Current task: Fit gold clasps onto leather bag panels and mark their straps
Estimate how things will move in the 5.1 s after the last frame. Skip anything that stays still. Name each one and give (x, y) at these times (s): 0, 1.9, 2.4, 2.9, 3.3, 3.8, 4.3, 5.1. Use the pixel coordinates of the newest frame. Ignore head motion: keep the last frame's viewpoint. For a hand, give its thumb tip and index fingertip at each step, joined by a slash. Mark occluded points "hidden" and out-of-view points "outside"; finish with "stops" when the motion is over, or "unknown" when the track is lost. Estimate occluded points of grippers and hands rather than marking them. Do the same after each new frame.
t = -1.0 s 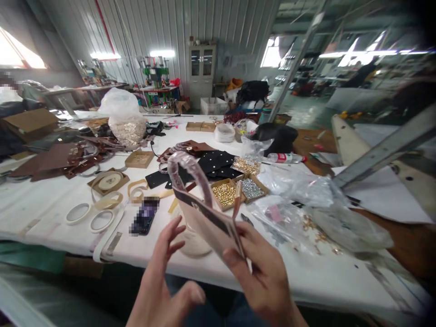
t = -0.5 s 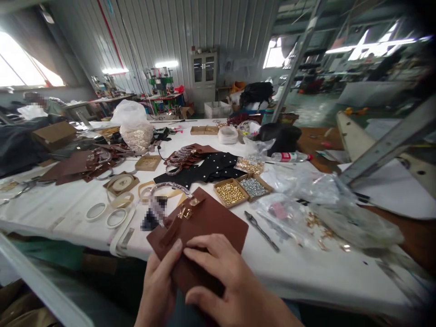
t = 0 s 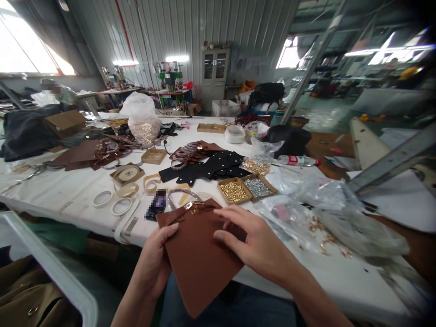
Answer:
brown leather bag panel with handle: (199, 254) hidden (219, 248) (207, 246) (198, 247) (195, 249) (195, 245) (197, 248)
small gold clasp: hidden (336, 240) (332, 253) (254, 242) (189, 233) (187, 226) (184, 226) (184, 234)
right hand: (217, 233)/(212, 215) (329, 240)/(325, 237) (328, 252)/(330, 256) unknown

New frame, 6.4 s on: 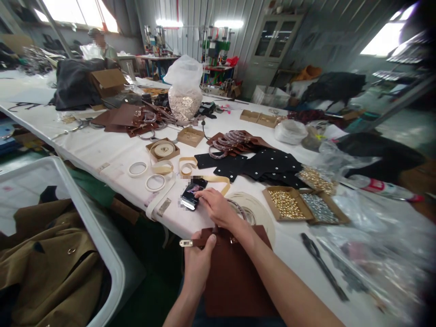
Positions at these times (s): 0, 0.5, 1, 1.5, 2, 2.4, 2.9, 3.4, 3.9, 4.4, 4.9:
brown leather bag panel with handle: (237, 271) (236, 263) (237, 259) (236, 255) stops
right hand: (202, 198)/(195, 197) (200, 198)/(196, 198) (207, 190)/(204, 191) (203, 198)/(200, 200) (203, 196)/(200, 199) (212, 188)/(208, 193) stops

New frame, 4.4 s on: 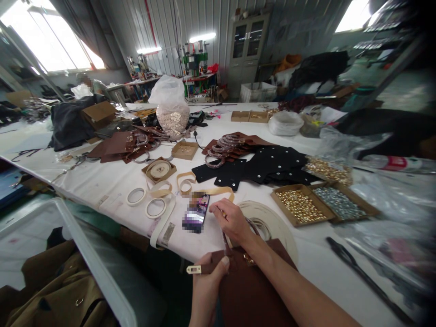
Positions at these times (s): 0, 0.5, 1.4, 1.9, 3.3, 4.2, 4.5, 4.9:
brown leather bag panel with handle: (254, 289) (254, 288) (254, 290) (255, 292) (274, 309) (284, 308) (279, 309) (273, 306)
left hand: (227, 258)/(228, 260) (226, 259)/(227, 261) (227, 259)/(227, 259) (229, 260)/(229, 258) (236, 273)/(231, 262) (240, 270)/(236, 265) (238, 264)/(236, 265) (235, 263)/(236, 265)
right hand: (213, 206)/(211, 213) (213, 206)/(211, 213) (213, 207)/(211, 213) (211, 206)/(210, 213) (284, 256)/(282, 246) (289, 243)/(296, 226) (268, 243)/(273, 219) (210, 215)/(202, 213)

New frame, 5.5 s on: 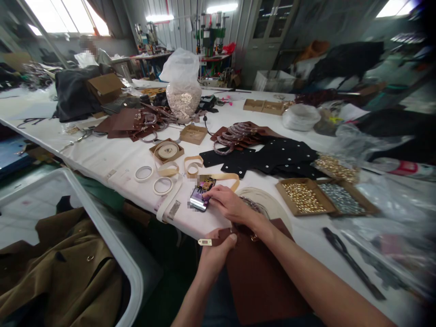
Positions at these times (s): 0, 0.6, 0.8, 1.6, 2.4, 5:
right hand: (211, 200)/(204, 198) (210, 203)/(203, 200) (209, 203)/(202, 200) (216, 193)/(211, 190) (230, 186)/(225, 183) outside

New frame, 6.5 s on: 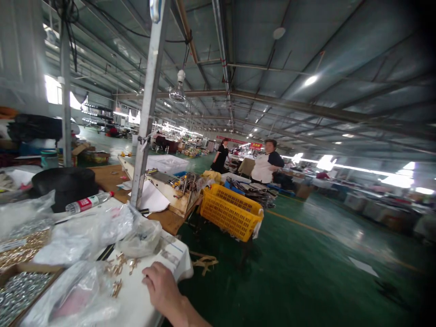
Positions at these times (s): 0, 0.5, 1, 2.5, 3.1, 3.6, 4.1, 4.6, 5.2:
right hand: (144, 284)/(140, 278) outside/(107, 320) unknown

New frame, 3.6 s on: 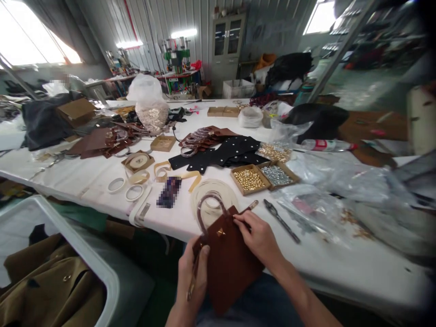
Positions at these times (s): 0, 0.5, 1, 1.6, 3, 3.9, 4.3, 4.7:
brown leather bag panel with handle: (230, 258) (224, 256) (226, 257) (224, 256) (224, 262) (214, 254) (212, 252) (208, 251)
left hand: (205, 246)/(204, 237) (205, 244)/(202, 237) (206, 250)/(204, 240) (204, 247)/(202, 239) (196, 233)/(199, 231) (188, 234)/(190, 228) stops
right hand: (237, 219)/(234, 221) (237, 219)/(234, 221) (236, 220)/(232, 224) (236, 222)/(242, 213) (237, 226)/(239, 226) (223, 216)/(226, 216) (221, 214)/(223, 213) (221, 215)/(222, 211)

